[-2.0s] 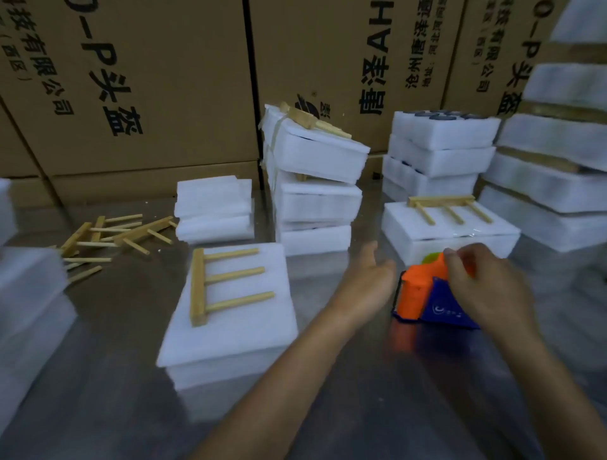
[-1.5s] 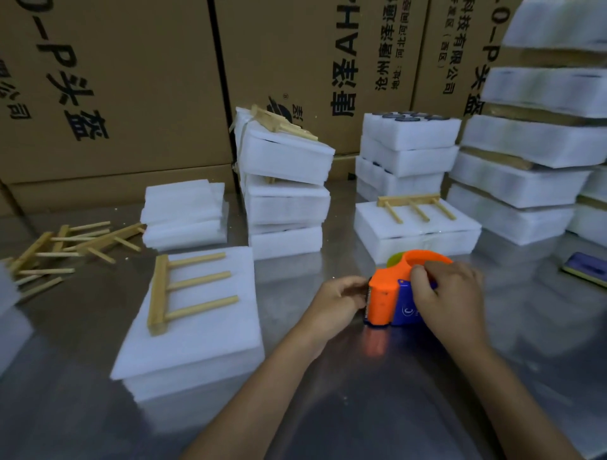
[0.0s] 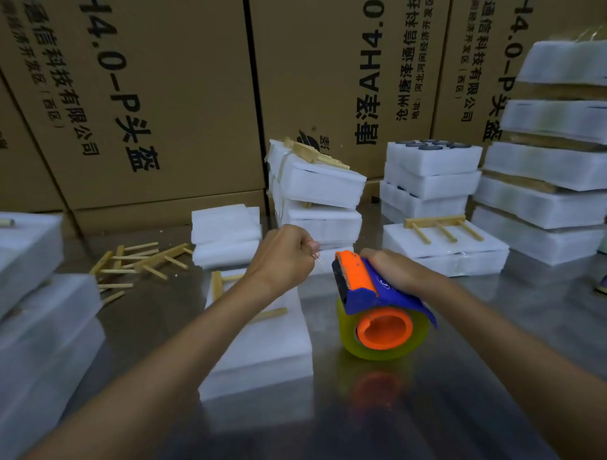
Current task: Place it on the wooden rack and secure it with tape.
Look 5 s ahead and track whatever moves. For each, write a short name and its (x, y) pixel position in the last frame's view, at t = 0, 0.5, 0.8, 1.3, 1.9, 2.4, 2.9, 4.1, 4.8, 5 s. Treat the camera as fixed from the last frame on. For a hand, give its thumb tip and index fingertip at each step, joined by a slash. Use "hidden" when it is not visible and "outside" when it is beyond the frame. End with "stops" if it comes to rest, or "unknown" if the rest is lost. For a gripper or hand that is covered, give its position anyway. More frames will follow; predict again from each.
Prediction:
orange and blue tape dispenser: (379, 305) (399, 301) (428, 284) (405, 272) (401, 283) (403, 281) (408, 281) (411, 281) (406, 283) (401, 287)
left hand: (309, 239)/(311, 257) (227, 235)/(235, 249) (153, 249)/(160, 259) (136, 261)/(133, 274) (169, 310)/(166, 319) (177, 314)/(172, 322) (210, 323)/(207, 304) (267, 267)/(260, 255) (316, 284)/(306, 260) (314, 285)/(313, 268)
right hand: (360, 248)/(360, 273) (369, 248)/(371, 270) (390, 235)/(400, 252) (366, 226)/(384, 245) (364, 243)/(376, 254) (373, 241)/(379, 255) (378, 236)/(387, 255) (380, 237)/(387, 254) (369, 244)/(377, 256) (362, 243)/(378, 257)

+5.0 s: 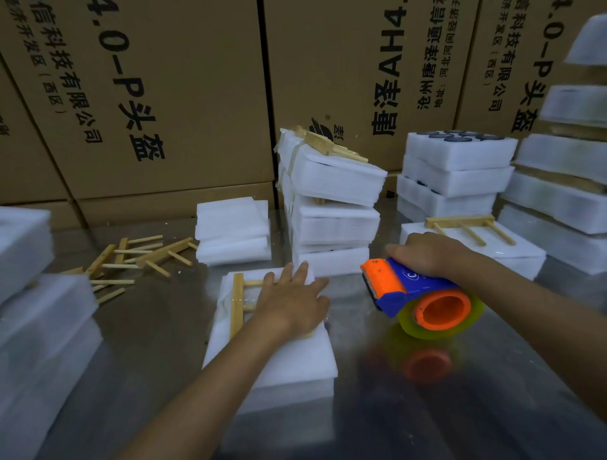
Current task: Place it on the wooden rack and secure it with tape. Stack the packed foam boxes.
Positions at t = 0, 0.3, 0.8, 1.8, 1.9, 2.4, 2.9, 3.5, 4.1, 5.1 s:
orange and blue tape dispenser: (424, 297) (420, 306) (409, 305) (413, 311) (425, 310) (448, 324) (458, 325) stops
white foam box with lid: (271, 340) (271, 340) (271, 340) (271, 340) (271, 340) (271, 340) (271, 340) (271, 340) (266, 322) (279, 323)
three-peg wooden rack: (252, 307) (252, 307) (252, 307) (252, 307) (252, 307) (252, 307) (252, 307) (252, 307) (254, 299) (266, 304)
left hand: (326, 291)/(324, 270) (333, 291)/(326, 297) (342, 304)/(335, 300) (341, 283)/(349, 303) (342, 283)/(352, 302) (351, 290)/(356, 301) (326, 285)/(354, 296) (219, 275)/(216, 258) (227, 274)/(237, 269) (219, 269)/(246, 273)
right hand: (380, 246)/(397, 262) (376, 259)/(398, 266) (366, 271)/(381, 279) (375, 275)/(386, 281) (391, 272)/(394, 278) (454, 299)/(462, 325) (335, 299)/(355, 278) (319, 314)/(338, 301) (316, 306)/(304, 313) (310, 298)/(302, 310)

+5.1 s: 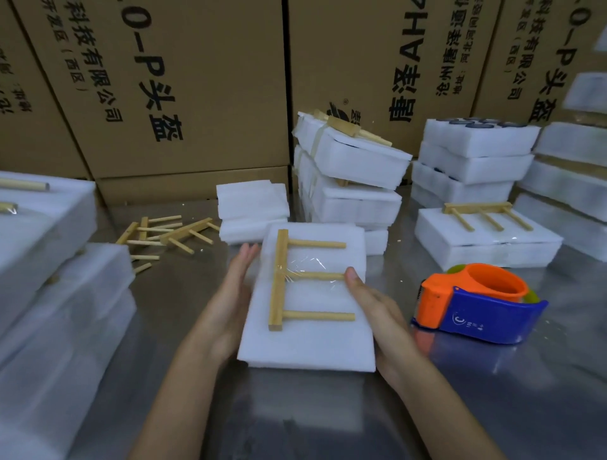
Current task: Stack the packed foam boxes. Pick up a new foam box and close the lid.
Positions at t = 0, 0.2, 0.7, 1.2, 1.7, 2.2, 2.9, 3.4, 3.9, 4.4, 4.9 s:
white foam box with lid: (308, 296) (321, 280) (503, 209) (501, 210) (490, 210) stops
three-peg wooden rack: (298, 278) (310, 263) (503, 174) (501, 184) stops
white foam box with six cups: (480, 137) (480, 137) (480, 137) (480, 137) (480, 137) (487, 137) (410, 75) (268, 279) (280, 308) stops
thin white foam lid sheet: hidden hidden hidden hidden hidden hidden hidden (248, 199) (248, 199) (247, 200) (282, 269)
left hand: (256, 243)/(278, 248) (244, 264)/(273, 271) (276, 275)/(295, 280) (323, 292)/(334, 294) (472, 168)/(472, 155) (487, 147)/(478, 128) (393, 120)/(375, 89) (253, 338)/(240, 304) (237, 223)/(230, 210) (227, 218)/(233, 216) (233, 286)/(234, 275)
right hand: (344, 272)/(331, 284) (363, 259)/(344, 266) (561, 184)/(531, 190) (521, 197)/(512, 248) (556, 246)/(517, 256) (550, 246)/(515, 256) (587, 237)/(556, 243) (313, 249)/(315, 244) (323, 278)/(321, 275) (337, 275)/(325, 278) (341, 277)/(325, 279)

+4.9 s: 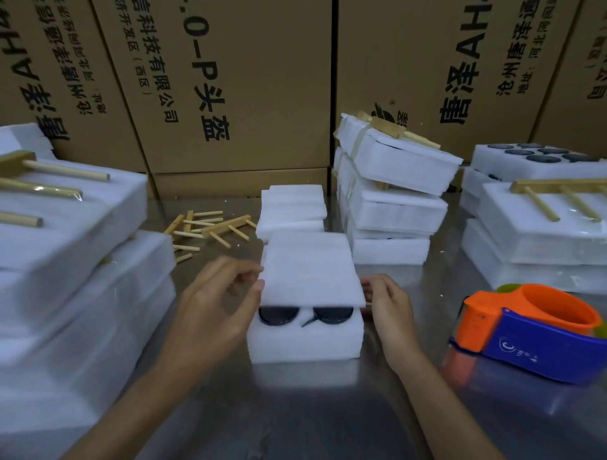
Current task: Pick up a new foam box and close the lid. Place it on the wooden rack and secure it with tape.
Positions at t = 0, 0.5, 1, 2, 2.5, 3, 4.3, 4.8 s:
orange and blue tape dispenser: (531, 332) (531, 332) (531, 332) (531, 332) (531, 332) (531, 332) (521, 326) (549, 325)
thin white foam lid sheet: (309, 269) (305, 281) (303, 281) (304, 288) stops
three-peg wooden rack: (228, 229) (228, 229) (227, 228) (267, 202) (306, 195) (309, 262) (299, 270) (299, 270)
left hand: (261, 283)/(263, 272) (286, 294)/(270, 256) (238, 240)/(230, 236) (242, 163)/(238, 169) (293, 158)/(282, 163) (344, 287)/(335, 282) (450, 327)/(472, 315) (479, 297)/(481, 304)
right hand: (373, 284)/(356, 285) (350, 282)/(345, 261) (338, 287)/(334, 262) (340, 285)/(336, 262) (340, 284)/(338, 261) (339, 282)/(336, 261) (539, 303)/(531, 322) (587, 276)/outside

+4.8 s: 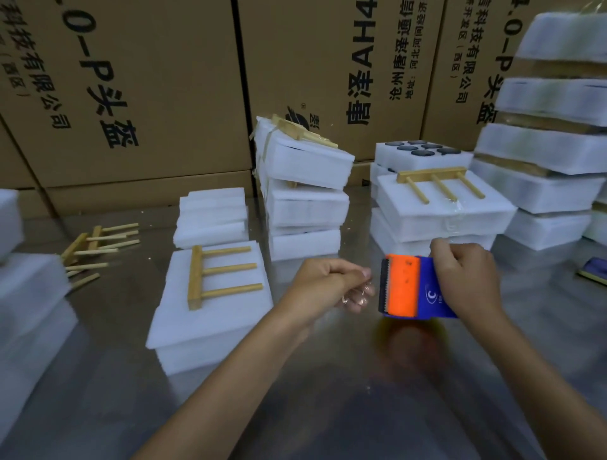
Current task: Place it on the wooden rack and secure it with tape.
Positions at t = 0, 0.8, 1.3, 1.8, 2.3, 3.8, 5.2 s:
orange and blue tape dispenser: (422, 287) (379, 274) (323, 247) (313, 268) (316, 265) (438, 285) (400, 290)
left hand: (365, 273)/(369, 279) (144, 240)/(150, 243) (121, 249)/(111, 264) (188, 305)/(171, 279) (216, 254)/(190, 239) (254, 268)/(248, 246) (339, 287)/(331, 293)
right hand: (439, 244)/(454, 275) (350, 222)/(355, 244) (289, 198)/(305, 211) (272, 223)/(293, 229) (277, 220)/(297, 225) (401, 232)/(418, 245) (360, 260)/(370, 259)

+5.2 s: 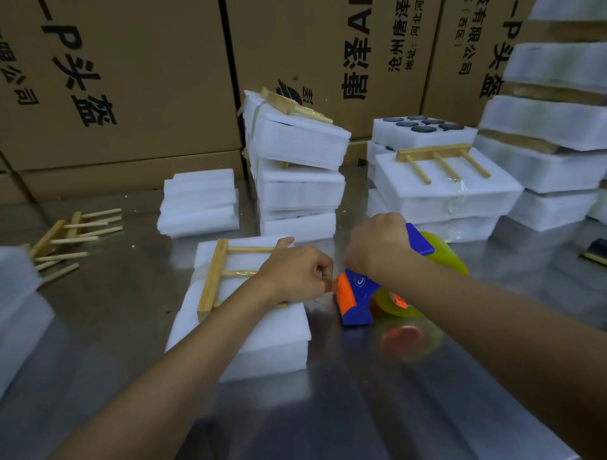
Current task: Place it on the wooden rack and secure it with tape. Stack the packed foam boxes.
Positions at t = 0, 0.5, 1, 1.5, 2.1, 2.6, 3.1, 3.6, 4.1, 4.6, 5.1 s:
orange and blue tape dispenser: (398, 277) (408, 285) (441, 293) (457, 296) stops
white foam box with six cups: (242, 315) (242, 315) (242, 315) (242, 315) (242, 315) (242, 315) (260, 294) (292, 261) (472, 93) (447, 141) (442, 139)
thin white foam lid sheet: (241, 294) (241, 294) (241, 294) (241, 294) (241, 294) (241, 294) (260, 287) (289, 247) (474, 73) (449, 121) (442, 120)
three-peg wooden rack: (232, 276) (232, 276) (232, 276) (232, 276) (232, 276) (232, 276) (250, 267) (274, 223) (478, 68) (456, 116) (458, 115)
left hand: (335, 275)/(326, 282) (336, 233)/(328, 257) (335, 247)/(329, 259) (336, 250)/(336, 258) (322, 254)/(314, 206) (216, 213)/(218, 181) (208, 248)/(221, 239) (224, 201)/(232, 194) (443, 96)/(385, 120) (425, 146)/(390, 157) (386, 164)/(376, 155)
right hand: (357, 247)/(367, 245) (369, 245)/(381, 259) (448, 268)/(460, 296) (346, 257)/(371, 229) (305, 291)/(317, 274) (322, 290)/(319, 281) (277, 275)/(287, 239) (398, 260)/(371, 241) (561, 69)/(545, 71) (516, 110)/(505, 125) (495, 108)/(502, 86)

